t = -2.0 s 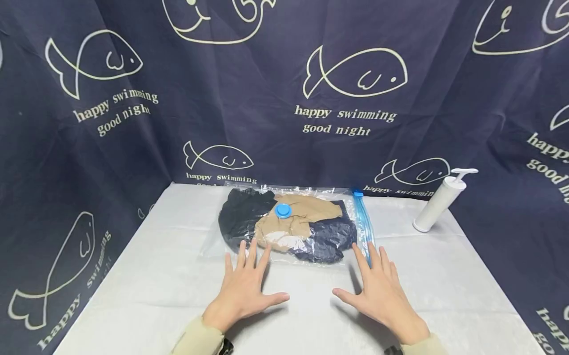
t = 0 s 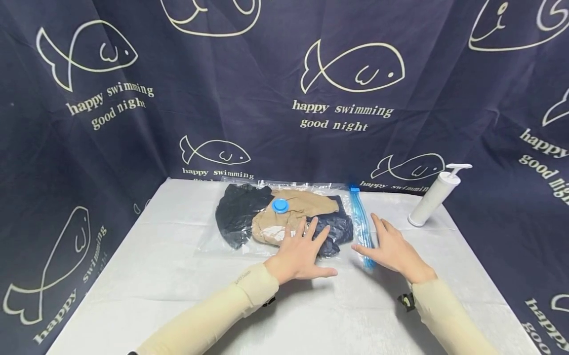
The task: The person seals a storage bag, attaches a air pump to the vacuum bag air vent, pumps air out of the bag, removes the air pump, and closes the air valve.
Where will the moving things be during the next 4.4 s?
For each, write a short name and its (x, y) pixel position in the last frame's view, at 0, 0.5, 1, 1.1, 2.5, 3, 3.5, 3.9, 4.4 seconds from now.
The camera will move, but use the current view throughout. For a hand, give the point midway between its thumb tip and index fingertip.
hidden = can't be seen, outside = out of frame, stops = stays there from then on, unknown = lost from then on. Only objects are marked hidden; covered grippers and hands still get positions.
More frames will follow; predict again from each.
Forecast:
left hand: (339, 249) (342, 233) (344, 214) (345, 209) (350, 199) (349, 181) (346, 183) stops
right hand: (370, 229) (371, 217) (372, 206) (371, 204) (362, 196) (358, 199) (358, 201) (353, 188) (353, 189)

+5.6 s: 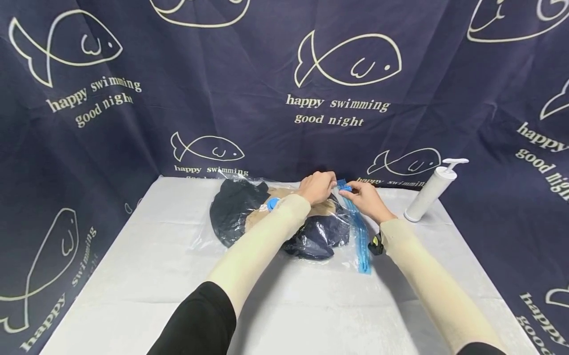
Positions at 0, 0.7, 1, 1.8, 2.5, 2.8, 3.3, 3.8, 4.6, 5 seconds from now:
blue zipper slider clip: (346, 187) (345, 192) (349, 196) (344, 197) (347, 197) (350, 197) (351, 198) (353, 199) (356, 205) (357, 208)
left hand: (342, 184) (341, 192) (339, 190) (345, 196) (342, 194) (344, 191) (343, 190) (341, 190) (339, 182) (339, 179)
right hand: (347, 191) (354, 197) (355, 201) (345, 204) (349, 203) (350, 203) (353, 205) (357, 206) (358, 211) (360, 214)

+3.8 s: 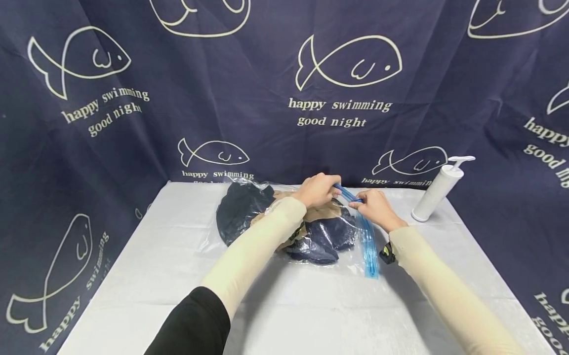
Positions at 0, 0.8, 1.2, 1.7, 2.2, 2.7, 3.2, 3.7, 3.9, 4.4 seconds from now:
blue zipper slider clip: (357, 200) (360, 205) (361, 208) (361, 215) (363, 223) (367, 233) (367, 243) (370, 249) (372, 251) (367, 247)
left hand: (345, 191) (342, 183) (342, 179) (338, 177) (337, 175) (336, 175) (335, 173) (331, 169) (328, 168) (335, 174)
right hand: (361, 206) (362, 211) (364, 214) (361, 219) (364, 229) (367, 238) (368, 250) (371, 257) (372, 259) (368, 251)

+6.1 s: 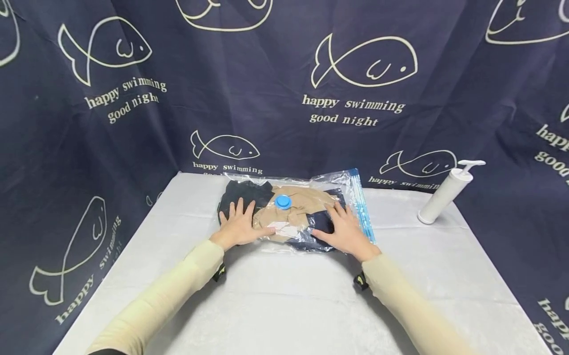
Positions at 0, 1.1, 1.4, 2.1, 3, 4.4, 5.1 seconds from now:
clear vacuum storage bag with clothes: (289, 212) (301, 227) stops
round blue valve cap: (283, 201) (296, 213) (296, 212) (292, 213) stops
left hand: (268, 215) (281, 224) (282, 225) (285, 229) (275, 232) stops
right hand: (325, 217) (334, 237) (317, 227) (296, 214) stops

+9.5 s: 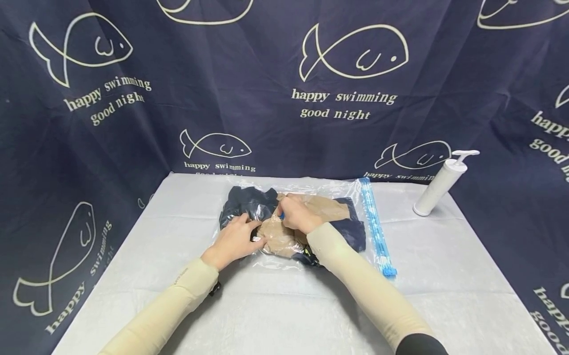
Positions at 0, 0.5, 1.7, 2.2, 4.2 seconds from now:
round blue valve cap: (284, 214) (284, 209) (284, 210) (286, 210) (447, 241)
right hand: (288, 220) (290, 212) (291, 214) (295, 211) (455, 198)

